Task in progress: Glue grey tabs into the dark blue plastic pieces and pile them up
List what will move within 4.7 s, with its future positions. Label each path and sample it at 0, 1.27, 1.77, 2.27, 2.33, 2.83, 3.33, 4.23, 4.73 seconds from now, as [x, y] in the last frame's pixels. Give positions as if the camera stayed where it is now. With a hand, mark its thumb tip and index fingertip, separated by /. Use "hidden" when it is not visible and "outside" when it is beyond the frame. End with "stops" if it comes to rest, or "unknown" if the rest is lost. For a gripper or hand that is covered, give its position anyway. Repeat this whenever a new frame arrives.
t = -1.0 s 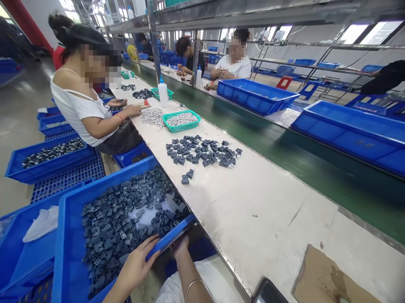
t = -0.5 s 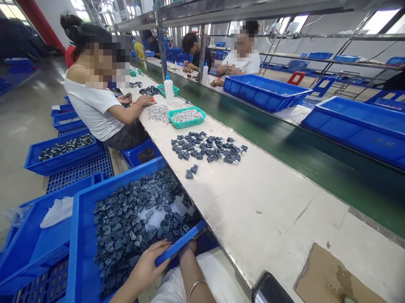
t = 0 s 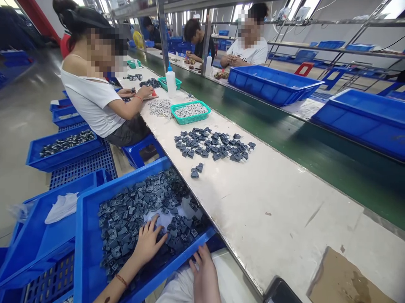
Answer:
large blue bin of dark blue pieces: [140, 229] [150, 217] stops
handful of dark blue plastic pieces: hidden [169, 238] [173, 237] [171, 222] [170, 219] [179, 203] [280, 213] [276, 206] [276, 206]
left hand: [165, 234]/[165, 230] [171, 252]/[170, 224] [169, 248]/[175, 220] [173, 229]/[174, 211] [174, 225]/[174, 208] [186, 211]/[189, 187] [273, 224]/[291, 206] [236, 198]/[237, 184] [158, 252]/[161, 231]
right hand: [185, 250]/[186, 238] [169, 229]/[171, 226] [167, 226]/[169, 225] [166, 210]/[166, 211] [165, 208]/[165, 209] [177, 184]/[176, 188] [289, 196]/[275, 196] [288, 200]/[300, 194] [166, 248]/[174, 215]

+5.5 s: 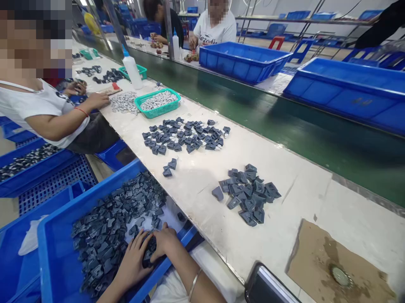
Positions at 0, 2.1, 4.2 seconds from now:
handful of dark blue plastic pieces: [150, 250] [185, 222] hidden
left hand: [147, 262]/[153, 237] [155, 246]/[157, 234] unknown
right hand: [149, 250]/[152, 238] [166, 241]/[174, 210] [306, 230]/[302, 212]

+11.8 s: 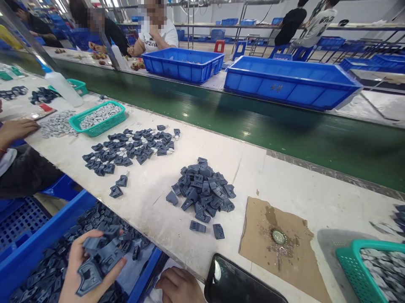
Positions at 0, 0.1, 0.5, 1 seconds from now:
handful of dark blue plastic pieces: hidden [126, 239] [188, 184] [191, 192]

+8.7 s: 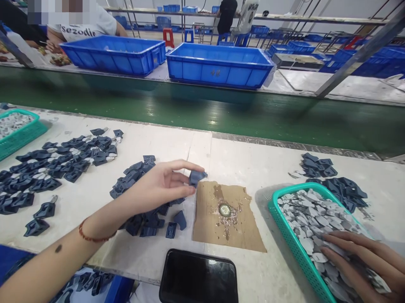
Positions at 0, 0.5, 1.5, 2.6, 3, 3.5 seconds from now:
dark blue plastic piece: [197, 177] [200, 171] [197, 225] [195, 216] [202, 226] [198, 226]
small grey tab: hidden [314, 253] [243, 216] [239, 211] [240, 209] [224, 209]
left hand: [197, 188]/[203, 174] [191, 181]/[205, 177] [201, 238]/[206, 222] [197, 216]/[201, 214] [205, 226]/[209, 225] [202, 231]/[206, 225]

